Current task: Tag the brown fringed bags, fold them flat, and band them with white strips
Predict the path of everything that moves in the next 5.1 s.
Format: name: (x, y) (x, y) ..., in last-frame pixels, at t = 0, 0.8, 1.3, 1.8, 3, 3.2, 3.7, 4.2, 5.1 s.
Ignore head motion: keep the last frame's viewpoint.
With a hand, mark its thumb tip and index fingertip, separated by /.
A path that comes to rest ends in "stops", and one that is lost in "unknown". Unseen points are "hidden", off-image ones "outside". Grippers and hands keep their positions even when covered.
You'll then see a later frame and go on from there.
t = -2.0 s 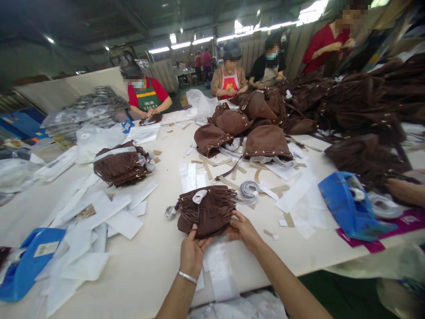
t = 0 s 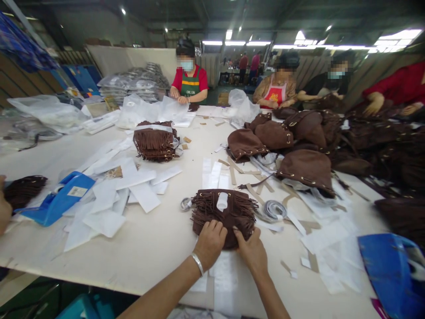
brown fringed bag: (223, 217) (221, 218) (222, 215) (223, 214) (227, 212) (226, 217) (231, 217) (232, 216) (233, 219)
left hand: (224, 234)/(225, 236) (206, 229)/(196, 212) (214, 227)/(217, 214) (215, 232)/(219, 215) (218, 242)/(225, 237) (219, 239)/(228, 230) (256, 242)/(258, 226) (242, 235)/(259, 231) (249, 236)/(257, 226)
right hand: (240, 227)/(250, 227) (230, 235)/(226, 228) (211, 178)/(218, 182) (198, 186)/(207, 192) (174, 226)/(179, 221) (215, 200)/(217, 199) (246, 191)/(248, 195) (243, 192)/(244, 192) (254, 250)/(255, 248)

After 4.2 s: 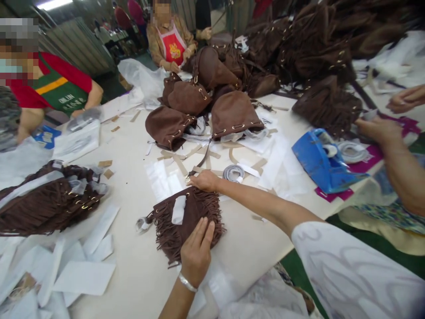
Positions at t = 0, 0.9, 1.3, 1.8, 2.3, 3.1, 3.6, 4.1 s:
brown fringed bag: (187, 222) (190, 225) (192, 226) (189, 235) (192, 236) (195, 230) (193, 229) (192, 234)
left hand: (204, 236)/(214, 222) (211, 231)/(213, 213) (214, 235)/(211, 212) (206, 228)/(208, 211) (208, 184)/(199, 192) (210, 195)/(207, 182) (223, 227)/(215, 206) (213, 229)/(209, 210)
right hand: (189, 183)/(193, 180) (225, 234)/(224, 233) (229, 240)/(223, 234) (235, 234)/(221, 230) (235, 234)/(224, 226) (233, 229)/(226, 226) (232, 234)/(229, 234) (224, 228)/(227, 229)

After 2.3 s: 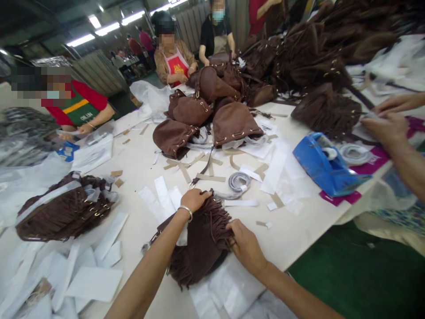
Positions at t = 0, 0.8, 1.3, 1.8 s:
left hand: (210, 191)/(202, 199) (212, 201)/(209, 189) (225, 234)/(217, 212) (215, 235)/(211, 215)
right hand: (238, 241)/(227, 232) (237, 236)/(229, 233) (235, 240)/(232, 241) (227, 235)/(230, 236)

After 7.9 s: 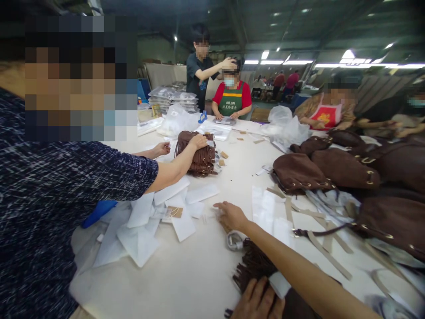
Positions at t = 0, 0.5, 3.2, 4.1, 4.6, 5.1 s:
brown fringed bag: (279, 285) hidden (266, 243) stops
brown paper tag with string: (221, 214) (229, 218) (301, 214) (285, 197) (286, 200) (274, 205)
right hand: (223, 217)/(217, 209) (227, 205)/(226, 206) (299, 186)/(292, 189) (289, 187)/(281, 193) (284, 188)/(277, 195) (274, 198)/(262, 190)

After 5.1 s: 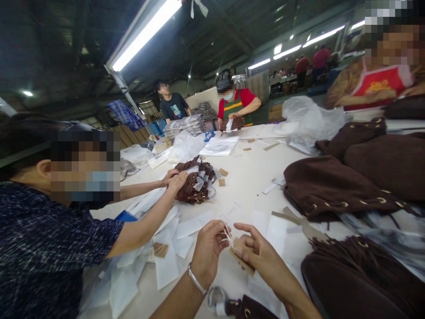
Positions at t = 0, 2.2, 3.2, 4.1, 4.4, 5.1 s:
brown fringed bag: (359, 282) (410, 227) (221, 183) (190, 207) (185, 215) (188, 214)
brown paper tag with string: (240, 256) hidden (248, 237) (245, 247) (244, 250) (243, 244)
left hand: (223, 222)/(225, 228) (307, 182)/(316, 182) (207, 174)/(204, 171) (156, 203)/(152, 200) (157, 211)/(153, 209) (162, 210)/(159, 208)

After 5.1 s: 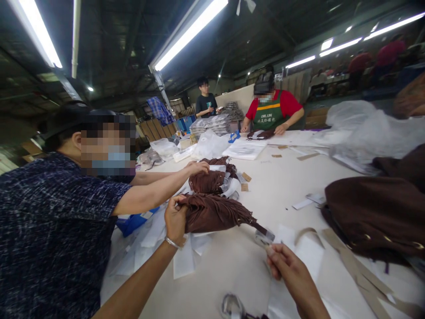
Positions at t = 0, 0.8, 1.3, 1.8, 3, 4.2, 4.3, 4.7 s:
brown fringed bag: (256, 316) (256, 316) (256, 316) (256, 316) (256, 316) outside outside outside
brown fringed bag: (214, 214) (218, 210) (229, 197) (214, 191) (137, 182) stops
brown paper tag with string: (270, 259) (271, 256) (272, 259) (272, 257) (250, 261) (261, 272) (258, 274) (258, 290)
left hand: (189, 203)/(185, 201) (196, 201)/(193, 198) (209, 188)/(206, 185) (199, 194)/(200, 186) (250, 259)/(245, 262) outside outside (244, 283)/(243, 306)
right hand: (269, 249)/(268, 256) (271, 247)/(270, 257) (272, 245)/(272, 256) (273, 245)/(272, 253) (255, 259)/(251, 259) (259, 269)/(255, 270) (259, 275)/(255, 277) (268, 297)/(260, 302)

